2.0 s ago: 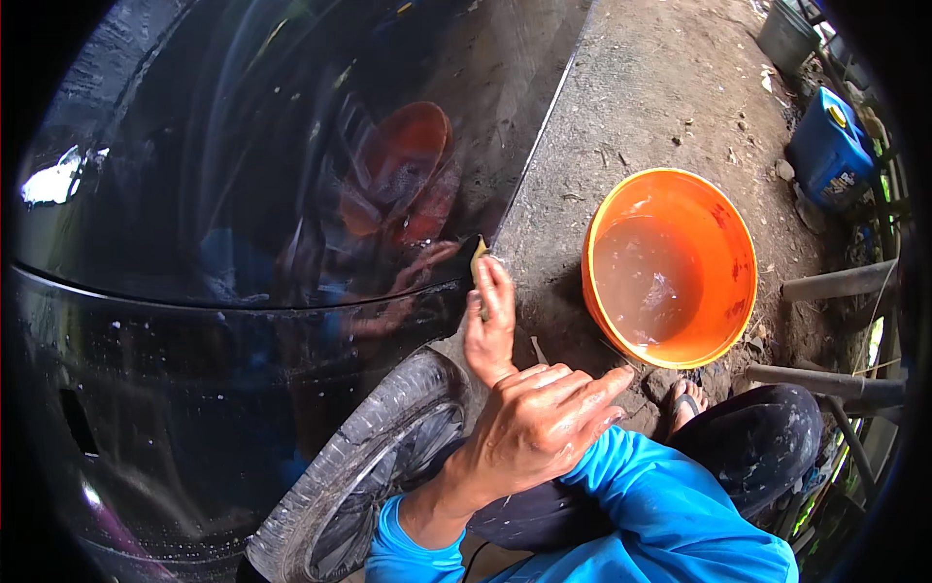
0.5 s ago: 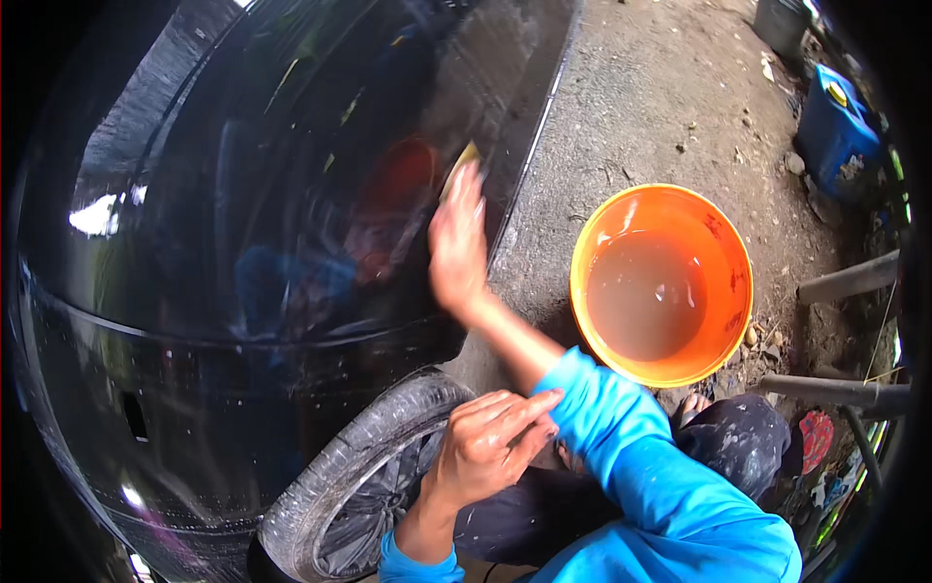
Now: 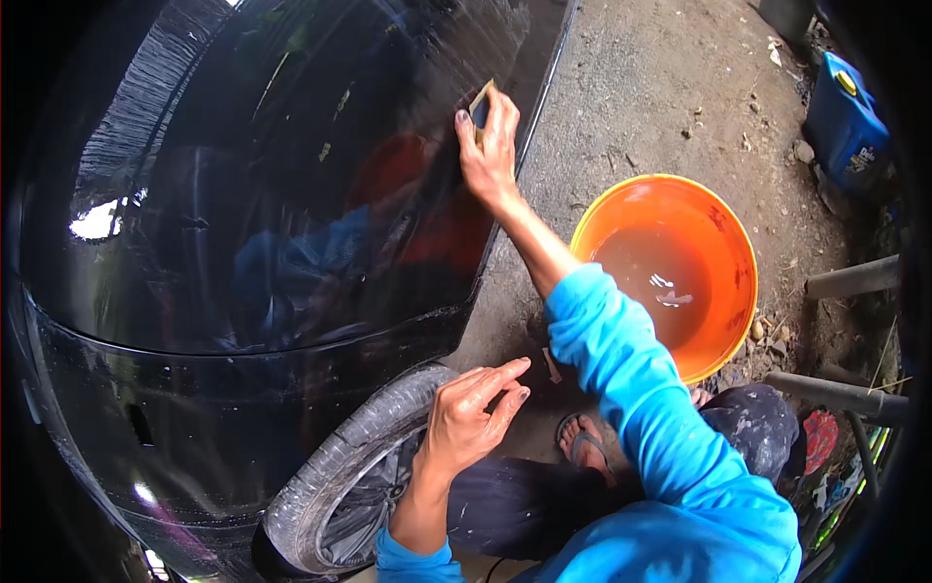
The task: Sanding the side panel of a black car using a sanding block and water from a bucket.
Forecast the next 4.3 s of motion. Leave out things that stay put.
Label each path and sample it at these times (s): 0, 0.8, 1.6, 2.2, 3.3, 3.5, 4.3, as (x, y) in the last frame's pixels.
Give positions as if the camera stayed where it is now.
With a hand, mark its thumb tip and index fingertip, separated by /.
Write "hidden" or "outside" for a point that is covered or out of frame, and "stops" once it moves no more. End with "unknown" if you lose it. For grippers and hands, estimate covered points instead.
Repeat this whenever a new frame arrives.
yellow sanding block with dark sandpaper: (482, 112) (427, 231) (428, 235) (422, 213) (519, 100) (437, 286) (467, 199)
left hand: (521, 388)/(524, 360) (528, 352)/(529, 323) (513, 355)/(505, 334) (527, 358)/(523, 336) (532, 379)/(527, 354) (544, 366)/(537, 340) (541, 393)/(538, 363)
right hand: (459, 119)/(494, 91) (411, 236)/(449, 184) (417, 246)/(447, 198) (408, 245)/(441, 185) (498, 90)/(527, 80) (414, 288)/(454, 240) (446, 212)/(483, 177)

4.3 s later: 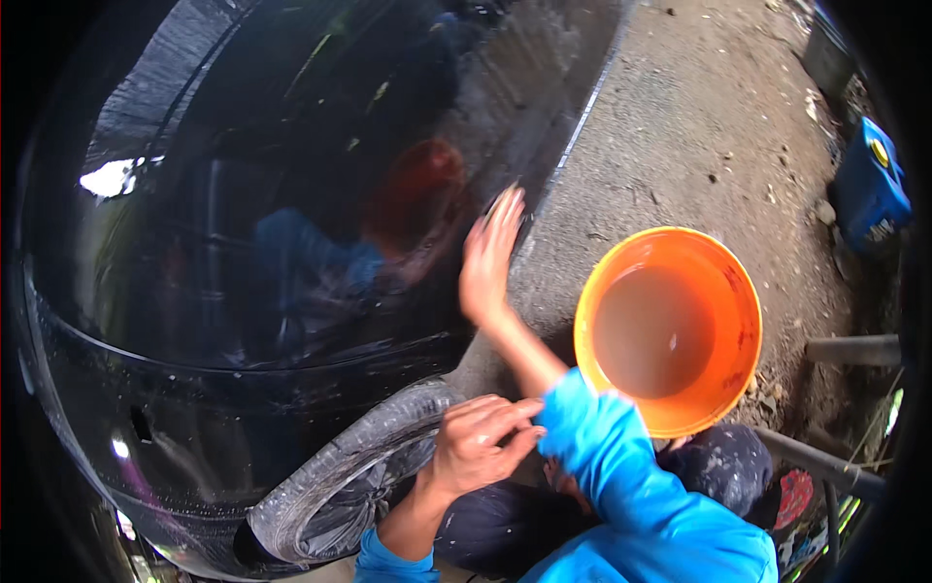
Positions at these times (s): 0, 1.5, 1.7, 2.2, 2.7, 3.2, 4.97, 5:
yellow sanding block with dark sandpaper: (499, 216) (406, 347) (244, 265) (287, 308) (343, 339) (369, 310) (342, 278) (354, 238)
left hand: (546, 429)/(549, 401) (546, 450)/(546, 424) (561, 481)/(563, 454) (563, 481)/(561, 453) (559, 482)/(555, 453) (551, 467)/(550, 441) (387, 303)/(359, 229) (403, 267)/(378, 189)
right hand: (476, 226)/(519, 195) (371, 378)/(380, 307) (265, 372)/(219, 273) (308, 388)/(265, 326) (322, 398)/(308, 312) (358, 332)/(382, 265) (522, 47)/(518, 59) (519, 55)/(516, 66)

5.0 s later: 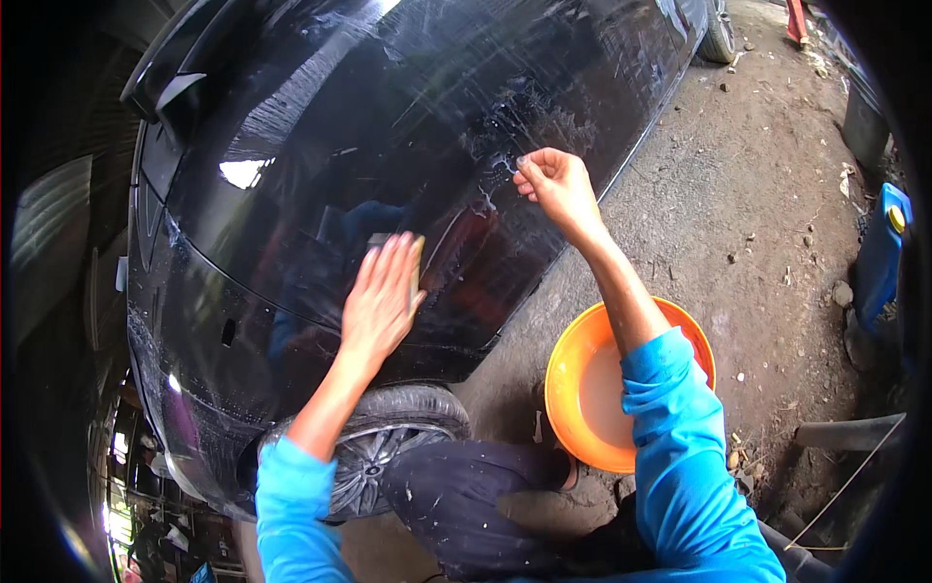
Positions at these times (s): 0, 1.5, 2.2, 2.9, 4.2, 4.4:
yellow sanding block with dark sandpaper: (396, 267) (412, 283) (477, 207) (398, 334) (480, 258) (421, 353)
left hand: (424, 292)/(415, 240) (439, 306)/(429, 262) (489, 246)/(481, 202) (435, 340)/(423, 302) (500, 282)/(494, 242) (445, 365)/(435, 329)
right hand: (517, 161)/(519, 166) (567, 306)/(585, 305) (568, 303)/(583, 302) unknown

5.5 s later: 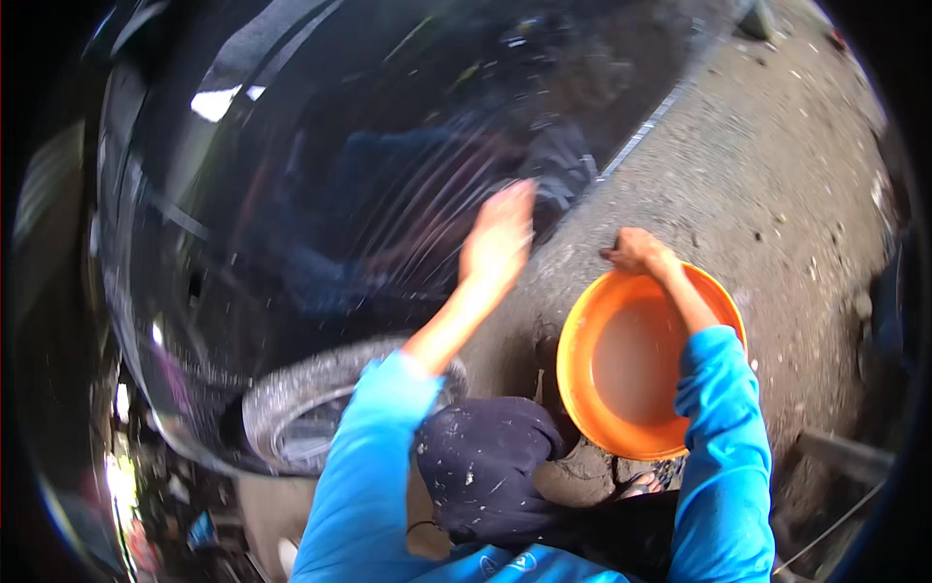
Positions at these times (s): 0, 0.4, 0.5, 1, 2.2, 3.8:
yellow sanding block with dark sandpaper: (511, 207) (604, 304) (602, 312) hidden (565, 308) (567, 196)
left hand: (536, 236)/(533, 195) (570, 257)/(585, 229) (565, 267)/(581, 237) (540, 291)/(556, 257) (568, 301)/(576, 297) (525, 385)/(539, 362)
right hand: (613, 255)/(630, 257) (601, 292)/(604, 291) (597, 299)/(601, 300) (694, 330)/(700, 329) (564, 296)/(571, 266) (530, 198)/(572, 188)

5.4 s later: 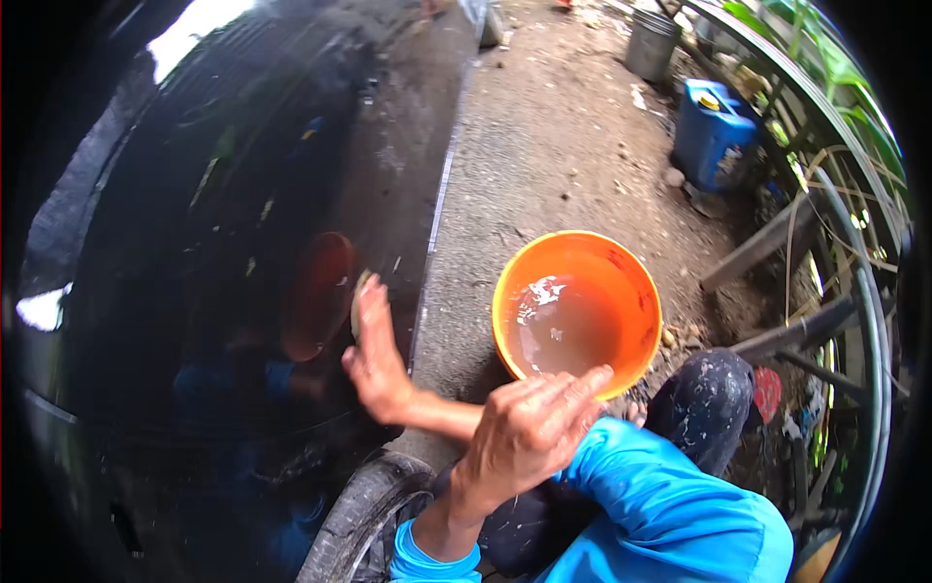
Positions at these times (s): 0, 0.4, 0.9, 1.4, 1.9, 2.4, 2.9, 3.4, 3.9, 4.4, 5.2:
yellow sanding block with dark sandpaper: (364, 302) (443, 188) (504, 202) (564, 178) (537, 205) (525, 216) (334, 139) (341, 180) (325, 193) (322, 187) (389, 33)
orange plastic bucket: (577, 316) (577, 316) (577, 316) (577, 316) (577, 316) (577, 316) (588, 310) (592, 227) (591, 204) (595, 193) (595, 193)
left hand: (591, 405)/(603, 371) (570, 348)/(570, 332) (581, 336)/(579, 329) (467, 101)/(465, 118) (339, 68)/(343, 19) (519, 201)/(520, 194) (342, 172)/(351, 103) (377, 216)/(351, 153) (362, 219)/(330, 164) (365, 209)/(332, 157) (406, 67)/(394, 26)
right hand: (355, 310)/(379, 259) (445, 162)/(438, 154) (524, 178)/(509, 172) (576, 161)/(554, 160) (545, 189)/(526, 184) (522, 197)/(517, 207) (561, 262)/(566, 260) (580, 185)/(591, 188) (592, 175)/(603, 178) stops

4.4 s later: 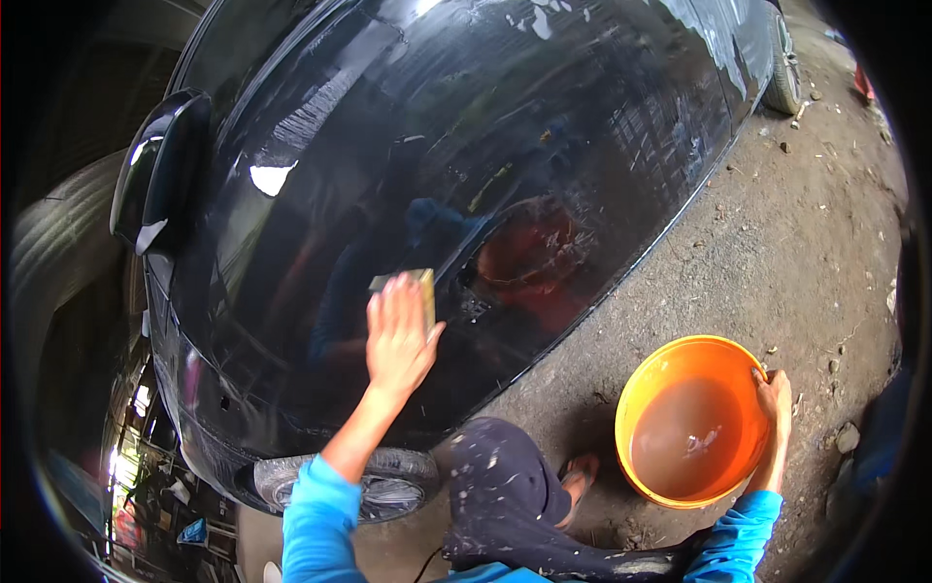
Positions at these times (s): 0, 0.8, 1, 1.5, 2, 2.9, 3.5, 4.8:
yellow sanding block with dark sandpaper: (405, 302) (524, 136) (390, 316) (360, 305) (432, 256) (522, 183) (513, 189) (415, 351)
left hand: (442, 325)/(420, 280) (542, 185)/(529, 129) (436, 326)/(409, 281) (408, 314)/(374, 270) (458, 289)/(437, 237) (544, 228)/(531, 176) (531, 236)/(516, 185) (452, 362)/(435, 323)

